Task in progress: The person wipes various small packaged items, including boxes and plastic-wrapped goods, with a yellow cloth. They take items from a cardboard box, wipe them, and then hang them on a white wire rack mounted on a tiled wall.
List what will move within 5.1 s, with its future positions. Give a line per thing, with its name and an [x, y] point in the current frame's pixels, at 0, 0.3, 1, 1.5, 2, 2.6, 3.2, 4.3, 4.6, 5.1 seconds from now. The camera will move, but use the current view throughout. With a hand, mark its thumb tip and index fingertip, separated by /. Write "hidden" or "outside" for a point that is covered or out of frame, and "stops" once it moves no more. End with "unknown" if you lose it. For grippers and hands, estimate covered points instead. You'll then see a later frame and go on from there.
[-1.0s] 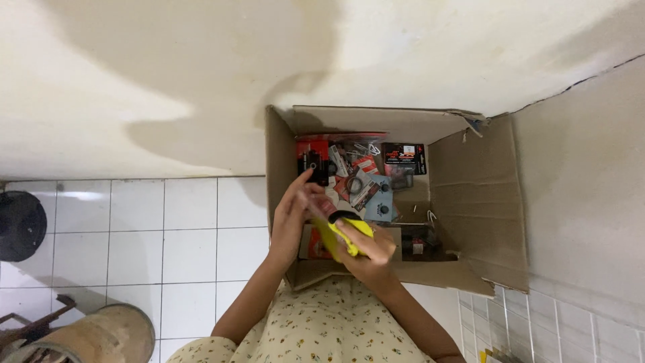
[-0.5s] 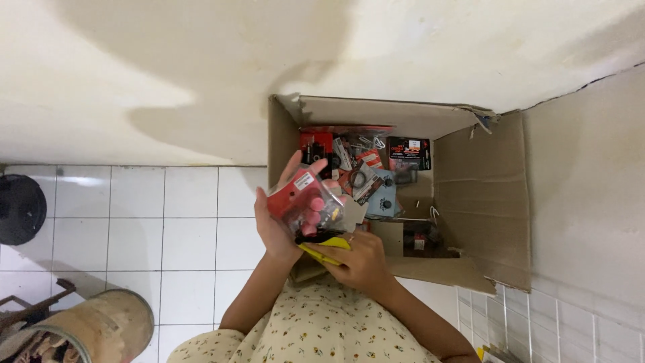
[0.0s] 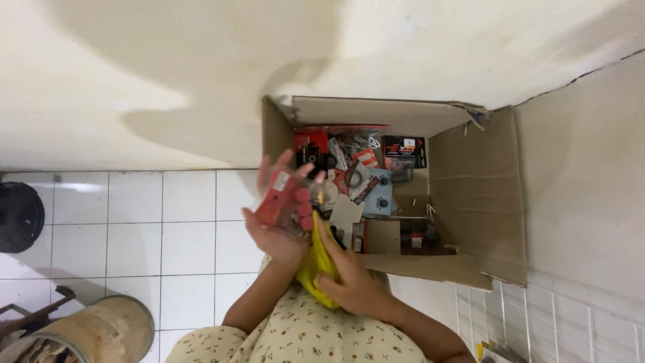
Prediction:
red blister pack with pink caps: [290, 205] [304, 211] [298, 211] [298, 215] [302, 201] [316, 206] [323, 219] [325, 222] [313, 212] [327, 220]
yellow cloth with black trim: [317, 262] [333, 246] [333, 236] [330, 246] [324, 251] [321, 259] [353, 220] [364, 218] [345, 228] [358, 215]
left hand: [244, 204]/[275, 152] [268, 207]/[298, 161] [249, 204]/[286, 159] [255, 214]/[294, 168] [276, 203]/[292, 162] [258, 183]/[313, 155] [289, 185]/[341, 166] [301, 186]/[346, 180] [283, 177]/[329, 165] [303, 183]/[344, 175]
right hand: [322, 277]/[323, 217] [334, 256]/[331, 194] [328, 234]/[331, 192] [328, 258]/[327, 193] [324, 267]/[311, 222] [329, 270]/[310, 245] [353, 238]/[340, 193] [357, 212]/[356, 193] [343, 215]/[341, 204] [350, 193]/[348, 186]

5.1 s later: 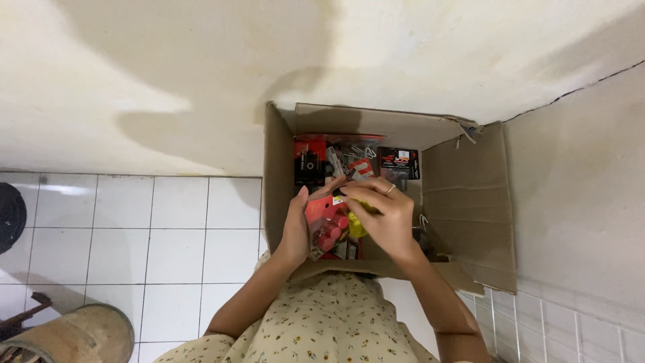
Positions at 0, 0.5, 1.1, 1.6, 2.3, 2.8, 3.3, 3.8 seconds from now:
red blister pack with pink caps: [326, 222] [326, 230] [316, 200] [297, 198] [308, 210] [322, 202] [293, 206] [312, 208]
yellow cloth with black trim: [356, 218] [352, 214] [338, 239] [313, 234] [344, 235] [333, 234] [339, 238] [353, 205]
left hand: [302, 185]/[342, 178] [306, 191]/[346, 178] [289, 194]/[329, 160] [256, 201]/[285, 149] [266, 199]/[312, 162] [268, 179]/[302, 164] [263, 189]/[287, 142] [285, 191]/[333, 163]
right hand: [348, 196]/[346, 189] [330, 206]/[333, 196] [321, 226]/[320, 219] [308, 243]/[303, 232] [339, 223]/[336, 214] [345, 232]/[346, 228] [353, 232]/[356, 230] [326, 224]/[312, 202]

